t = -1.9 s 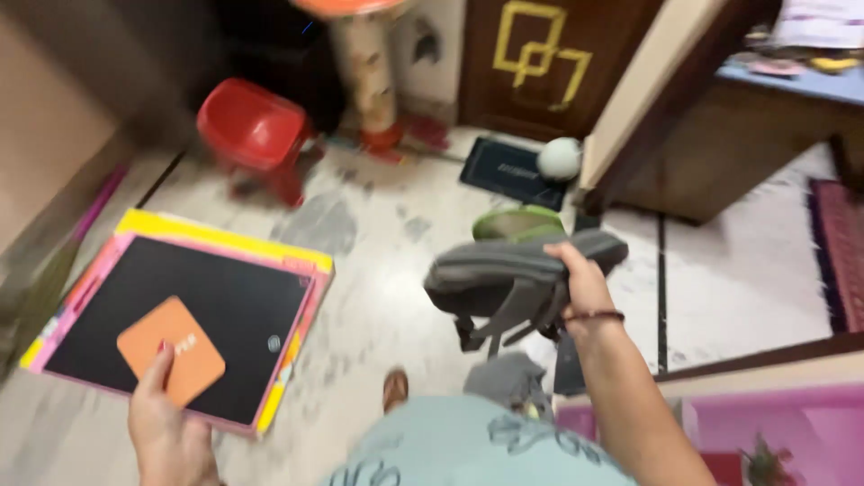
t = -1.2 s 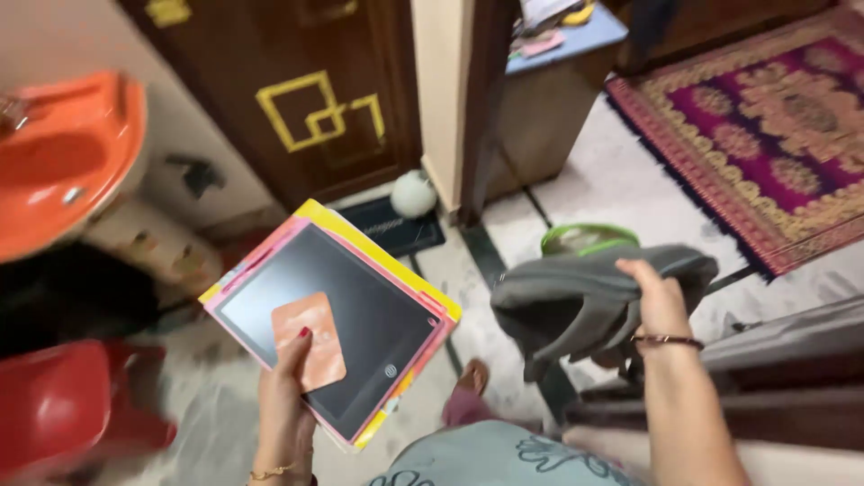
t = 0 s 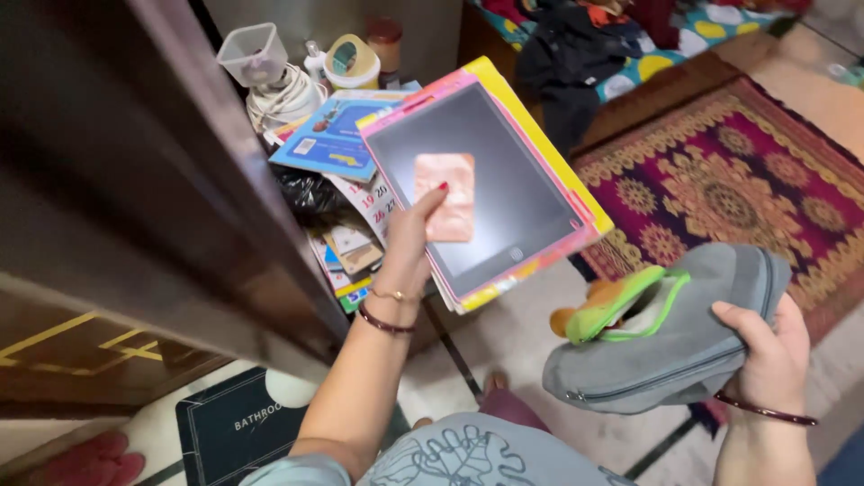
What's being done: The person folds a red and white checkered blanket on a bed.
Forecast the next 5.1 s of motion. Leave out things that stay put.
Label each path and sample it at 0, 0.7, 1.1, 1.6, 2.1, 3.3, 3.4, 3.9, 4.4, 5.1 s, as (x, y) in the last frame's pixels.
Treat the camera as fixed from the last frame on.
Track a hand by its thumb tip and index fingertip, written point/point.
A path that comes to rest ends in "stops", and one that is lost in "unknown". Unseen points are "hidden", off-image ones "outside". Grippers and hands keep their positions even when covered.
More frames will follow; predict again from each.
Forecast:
stack of pink writing tablet, books and orange coaster: (481, 184) (364, 144) (364, 147) (380, 157) hidden hidden hidden hidden hidden hidden
grey plush backpack with green pocket: (668, 331) (614, 112) (605, 43) (401, 5) (359, 130) hidden hidden hidden hidden hidden
left hand: (443, 191)/(441, 180) (329, 155)/(325, 158) (331, 161)/(296, 170) (288, 126)/(281, 130) (371, 215)/(346, 205) unknown
right hand: (726, 306)/(730, 280) (645, 72)/(630, 55) outside outside (424, 195)/(440, 196) unknown

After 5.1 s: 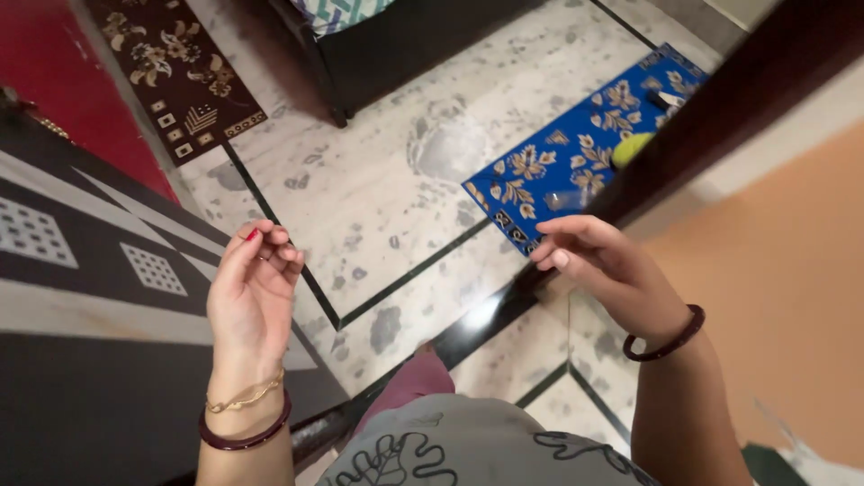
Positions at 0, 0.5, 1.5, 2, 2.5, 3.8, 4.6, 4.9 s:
left hand: (249, 236)/(261, 228) outside outside outside outside outside outside outside
right hand: (562, 259)/(542, 231) (535, 2)/outside outside outside outside outside outside outside

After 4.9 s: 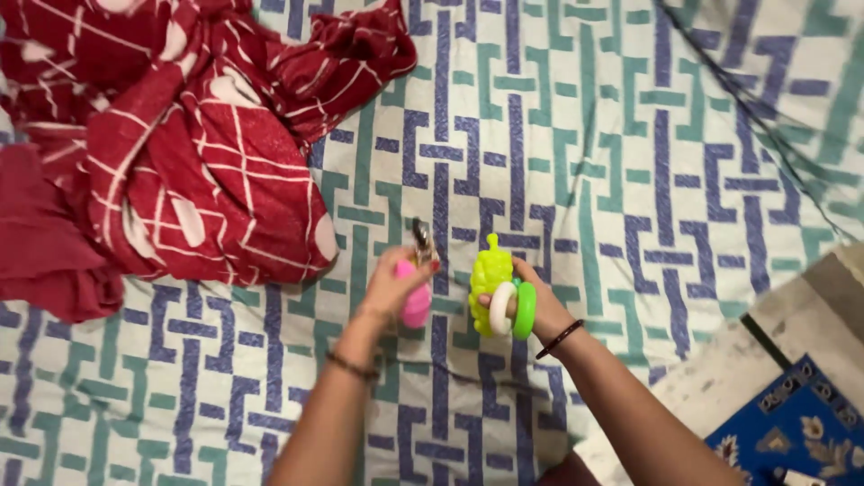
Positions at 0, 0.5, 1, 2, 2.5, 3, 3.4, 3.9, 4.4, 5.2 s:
pink plastic toy: (413, 294) outside outside outside outside (773, 475) outside (777, 461) stops
green plastic ring: (524, 309) outside outside outside outside outside outside outside outside hidden
white plastic ring: (502, 308) outside outside outside outside outside outside outside stops
lime green toy grapes: (490, 279) outside outside outside outside outside outside stops
small yellow toy cup: (417, 220) outside outside hidden hidden hidden (836, 485) outside stops
silver toy motorcycle: (424, 244) (546, 425) outside outside outside (802, 473) (803, 460) (802, 455) hidden hidden
left hand: (434, 268)/(423, 257) (545, 465)/(559, 418) outside outside outside (800, 485)/(778, 464) (787, 484)/(773, 468) outside/(752, 477) outside outside
right hand: (479, 298)/(491, 259) outside/(656, 467) outside outside outside outside outside outside outside outside

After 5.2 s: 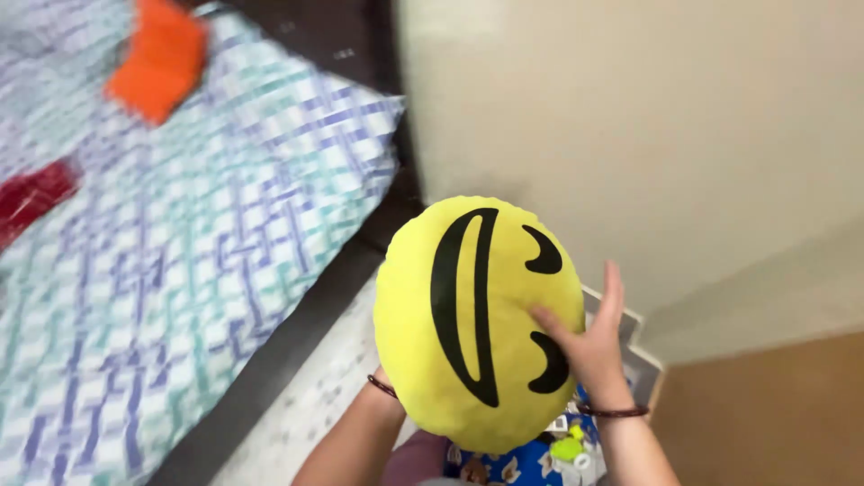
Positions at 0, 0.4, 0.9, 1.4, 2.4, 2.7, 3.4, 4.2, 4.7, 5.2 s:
yellow smiley cushion: (479, 324) (372, 321) (279, 205) (232, 192) stops
red and white checkered blanket: (34, 200) (34, 200) (34, 200) (34, 200) outside outside outside outside outside outside
left hand: (438, 282)/(465, 281) (181, 339)/(243, 317) outside outside outside outside outside outside outside outside
right hand: (547, 307)/(605, 267) (380, 322)/(375, 296) (226, 203)/(243, 171) (30, 280)/(39, 257) outside (13, 357)/(32, 351) outside outside outside outside

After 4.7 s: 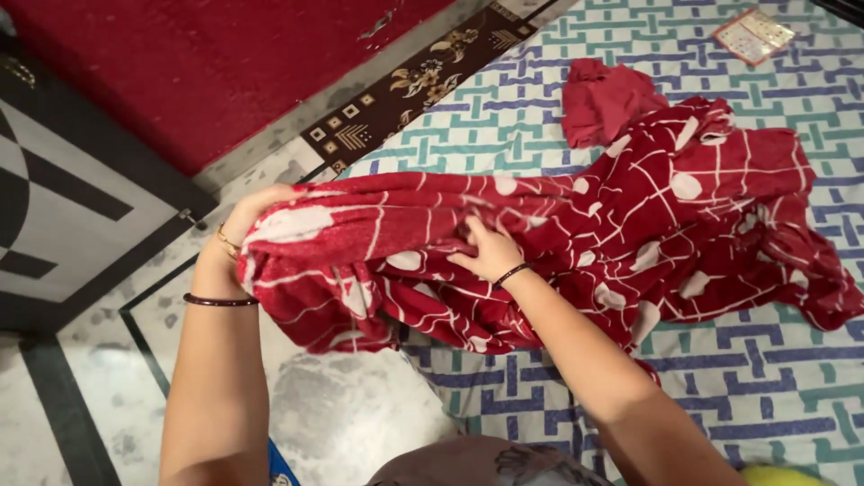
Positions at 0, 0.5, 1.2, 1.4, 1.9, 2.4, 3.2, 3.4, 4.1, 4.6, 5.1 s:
red and white checkered blanket: (567, 236) (576, 266) (440, 398) (411, 464) outside (556, 463) (555, 389) (576, 366) (634, 284) (647, 292) (626, 317)
left hand: (294, 191)/(314, 199) (427, 281)/(426, 247) (210, 314)/(195, 310) (216, 321)/(210, 312) (305, 414)/(309, 396) (308, 319)/(306, 311) (420, 299)/(425, 291) (468, 299)/(484, 281) (558, 263)/(559, 257) (557, 291)/(558, 281) (541, 323)/(546, 308)
right hand: (453, 256)/(469, 220) (445, 264)/(437, 251) (445, 396)/(442, 385) (406, 440)/(418, 417) (476, 460)/(473, 443) outside outside (634, 419)/(647, 425) (647, 271)/(667, 261) (610, 377)/(598, 375) (629, 384)/(635, 382)

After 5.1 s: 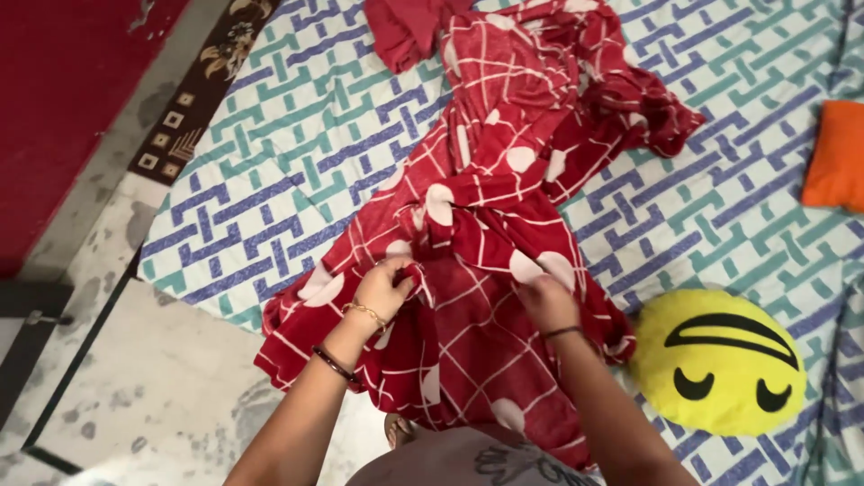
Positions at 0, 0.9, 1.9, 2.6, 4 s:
red and white checkered blanket: (479, 243) (464, 219) (399, 379) outside outside
left hand: (413, 281)/(413, 264) (380, 267)/(386, 252) outside outside outside
right hand: (521, 291)/(527, 286) (462, 175)/(455, 176) (490, 455)/(500, 471) outside outside

